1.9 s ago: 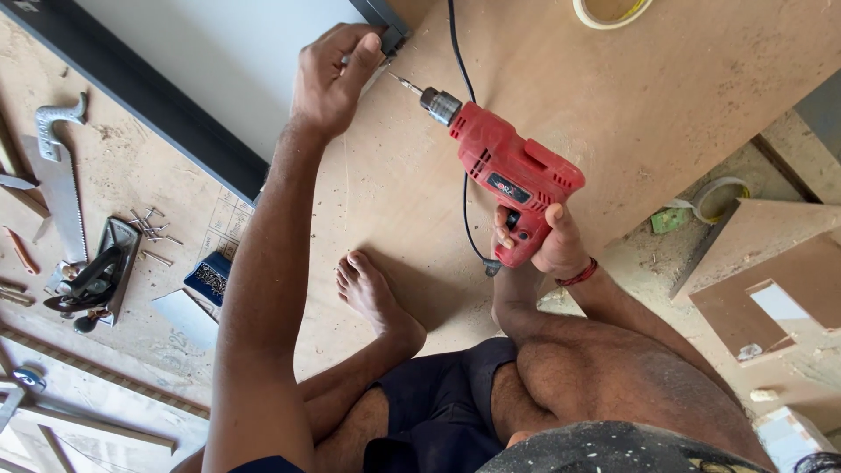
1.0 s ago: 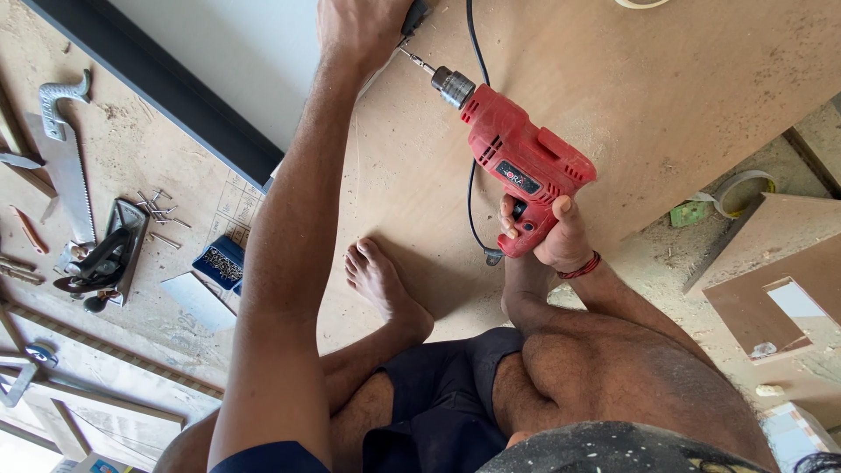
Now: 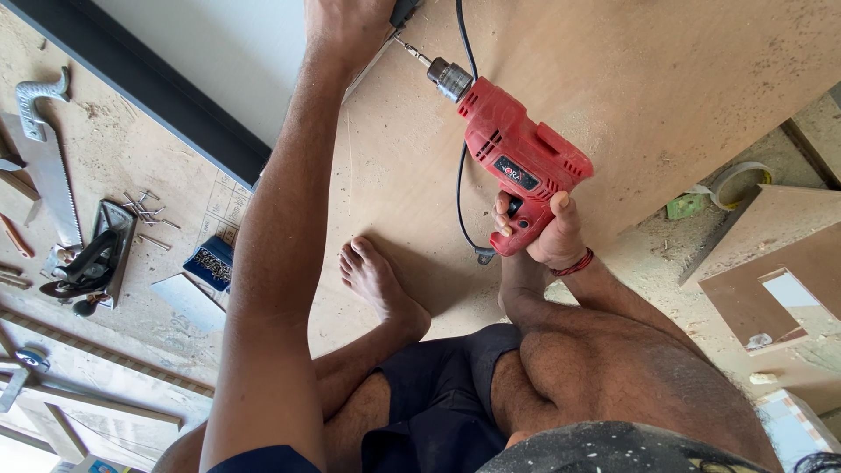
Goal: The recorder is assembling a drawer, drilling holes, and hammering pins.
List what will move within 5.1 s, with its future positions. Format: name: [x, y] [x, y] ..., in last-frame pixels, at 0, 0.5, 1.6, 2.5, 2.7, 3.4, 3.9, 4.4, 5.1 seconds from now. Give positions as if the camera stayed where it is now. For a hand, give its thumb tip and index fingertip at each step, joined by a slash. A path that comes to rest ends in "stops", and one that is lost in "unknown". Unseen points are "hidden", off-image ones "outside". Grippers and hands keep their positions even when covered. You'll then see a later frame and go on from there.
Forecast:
red electric drill: [515, 148] [514, 147] [507, 155] [503, 152] [498, 154] [488, 167] [562, 166] [555, 155] [534, 174]
white drawer with dark metal sides: [208, 50] [209, 54] [219, 51] [218, 50] [218, 50] [209, 45] [205, 30] [221, 26] [240, 28]
left hand: outside outside/[383, 7] outside/[387, 4] outside/[387, 4] outside/[391, 1] outside outside/[382, 19] [400, 45]/[387, 7] [183, 97]/[99, 65]
right hand: [571, 200]/[510, 181] [554, 202]/[506, 185] [519, 213]/[490, 181] [519, 207]/[491, 172] [505, 211]/[483, 181] [497, 234]/[469, 195] [569, 237]/[541, 199] [550, 203]/[588, 126] [543, 200]/[568, 138]

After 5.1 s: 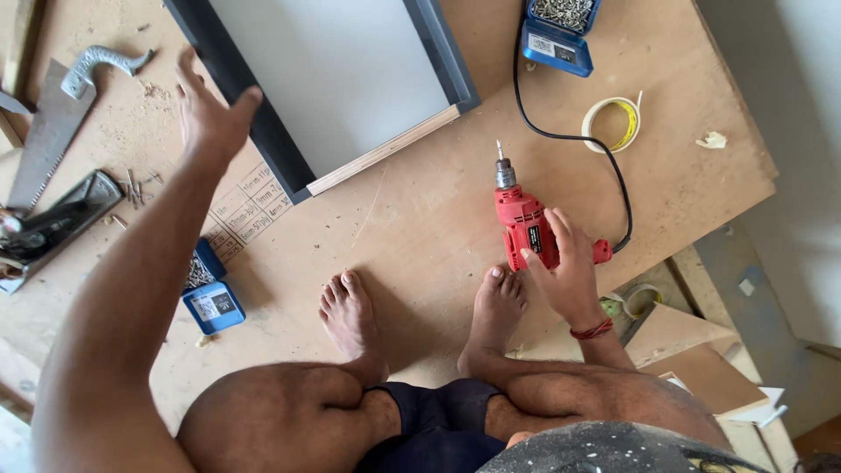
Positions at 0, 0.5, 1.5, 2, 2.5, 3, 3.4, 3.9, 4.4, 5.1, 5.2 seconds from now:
white drawer with dark metal sides: [328, 72] [326, 64] [305, 89] [307, 97] [347, 88] [316, 110] [316, 101] [320, 98] [328, 96] [308, 104] [308, 105]
left hand: [260, 99]/[204, 52] [231, 65]/[223, 55] [228, 163]/[201, 135] [238, 203]/[167, 159] [259, 213]/[258, 215] [248, 211]/[251, 215] [251, 212]/[252, 209] [227, 150]/[213, 107] [227, 134]/[209, 92] [236, 186]/[223, 159] [244, 198]/[227, 176]
right hand: [525, 252]/[550, 211] [513, 274]/[518, 252] outside [417, 197]/[412, 184] [397, 146]/[418, 164] [398, 129]/[421, 148] [405, 159]/[426, 174] [527, 106]/[533, 141] [563, 187]/[567, 188] [574, 196]/[576, 192] [574, 195]/[576, 190]

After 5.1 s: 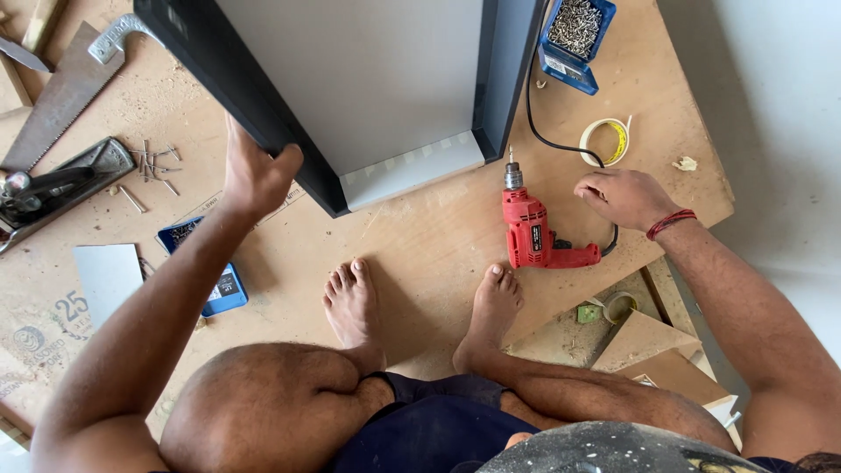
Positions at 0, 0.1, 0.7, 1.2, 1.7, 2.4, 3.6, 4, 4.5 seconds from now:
white drawer with dark metal sides: [361, 81] [362, 82] [385, 91] [383, 96] [385, 108] [383, 109] [366, 158] hidden hidden
left hand: [286, 150]/[279, 121] [293, 162]/[281, 138] [214, 158]/[202, 78] [196, 119]/[212, 54] [201, 142]/[218, 68] [199, 134]/[219, 68] [303, 124]/[310, 121] unknown
right hand: [582, 193]/[582, 191] [582, 191]/[582, 189] outside outside outside outside [667, 73]/[629, 79] unknown

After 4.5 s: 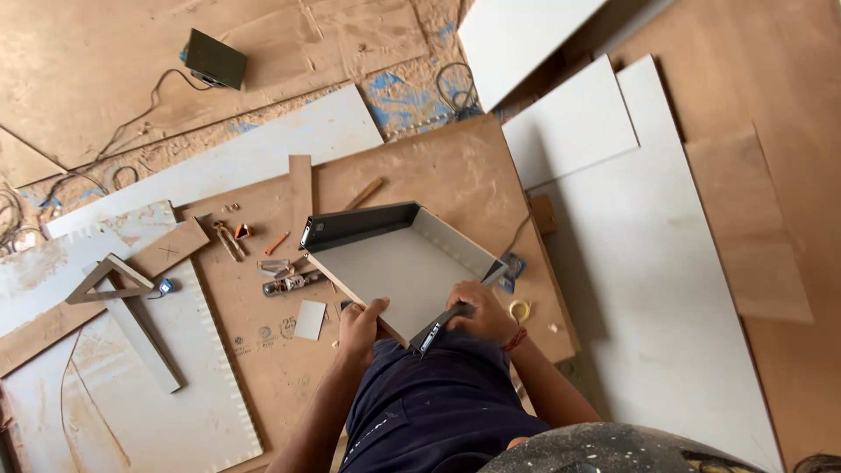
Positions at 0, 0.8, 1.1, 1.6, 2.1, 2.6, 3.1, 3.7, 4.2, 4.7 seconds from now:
white drawer with dark metal sides: [401, 272] [412, 192] [392, 182] [420, 270] [424, 310] [416, 314] [405, 305] stops
wooden-handled hammer: [364, 194] [364, 194] [364, 194] [364, 194] [364, 194] [364, 194] [332, 208] [333, 209] [331, 211] [324, 204]
left hand: [382, 299]/[389, 305] [373, 245]/[382, 231] [387, 256]/[394, 231] [451, 284]/[453, 273] [452, 309]/[459, 300] [445, 308]/[450, 304] [376, 279]/[378, 281] [342, 290]/[347, 293] [341, 279]/[343, 281] [379, 284]/[374, 289]
right hand: [445, 328]/[452, 311] [379, 65]/[387, 103] [338, 117]/[340, 131] [381, 260]/[368, 264] [380, 313]/[382, 307] [352, 248]/[351, 251] [341, 208]/[329, 203] [342, 210]/[331, 205] [342, 210]/[330, 206] [334, 204]/[326, 200]

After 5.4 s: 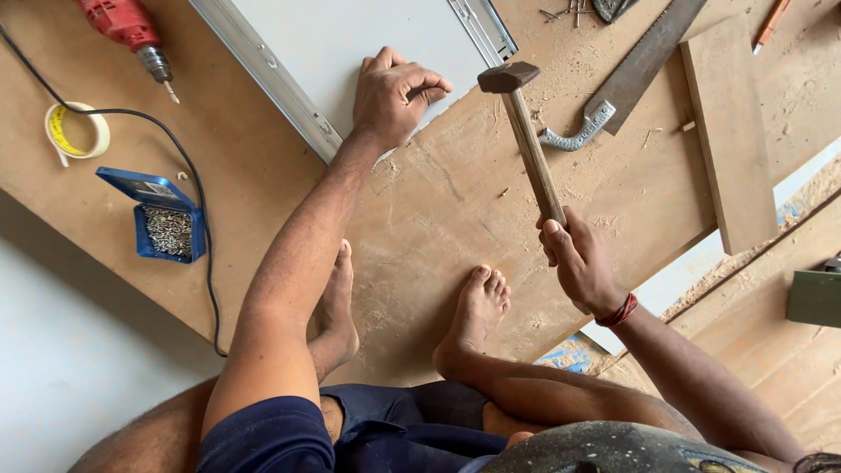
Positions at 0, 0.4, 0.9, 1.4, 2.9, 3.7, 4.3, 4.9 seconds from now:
wooden-handled hammer: [532, 160] [520, 161] [503, 164] [500, 165] [515, 141] [772, 341] [607, 197] [530, 188]
left hand: [448, 91]/[446, 90] [449, 95]/[448, 91] [450, 86]/[445, 89] [452, 95]/[445, 89] [413, 68]/[427, 52] [407, 62]/[423, 51] [412, 64]/[424, 52] [463, 123]/[454, 72]
right hand: [551, 221]/[542, 232] [538, 227]/[532, 227] [524, 223]/[521, 223] [523, 222]/[526, 228] [538, 205]/[527, 215] [554, 227]/[553, 239] [554, 243]/[539, 238] [541, 223]/[539, 244]

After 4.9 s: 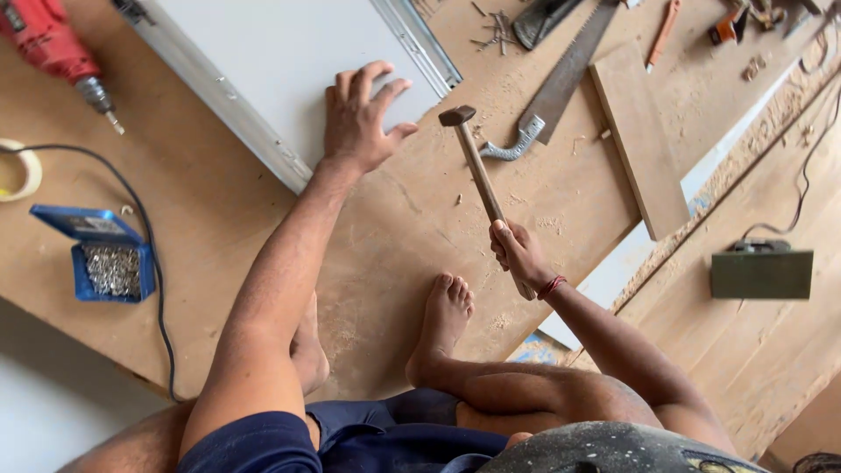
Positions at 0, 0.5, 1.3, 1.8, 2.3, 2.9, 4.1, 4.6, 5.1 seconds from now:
wooden-handled hammer: [484, 191] [495, 208] [492, 203] [489, 178] [449, 192] [439, 195] [435, 189] [439, 189] [534, 206]
small metal nail: hidden hidden hidden [370, 122] [376, 138] hidden hidden [373, 148] hidden
left hand: [418, 134]/[405, 87] [426, 78]/[424, 44] [440, 4]/[444, 4] [374, 120]/[375, 115] [373, 135]/[373, 136] [373, 134]/[371, 136] [370, 135]/[367, 140] [327, 92]/[319, 54] [325, 97]/[321, 60]
right hand: [498, 222]/[498, 242] [511, 237]/[514, 254] [510, 236]/[509, 248] [504, 224]/[495, 242] [477, 231]/[477, 247] [473, 240]/[473, 247] [468, 232]/[476, 246] [477, 231]/[480, 244] [485, 248]/[473, 250]

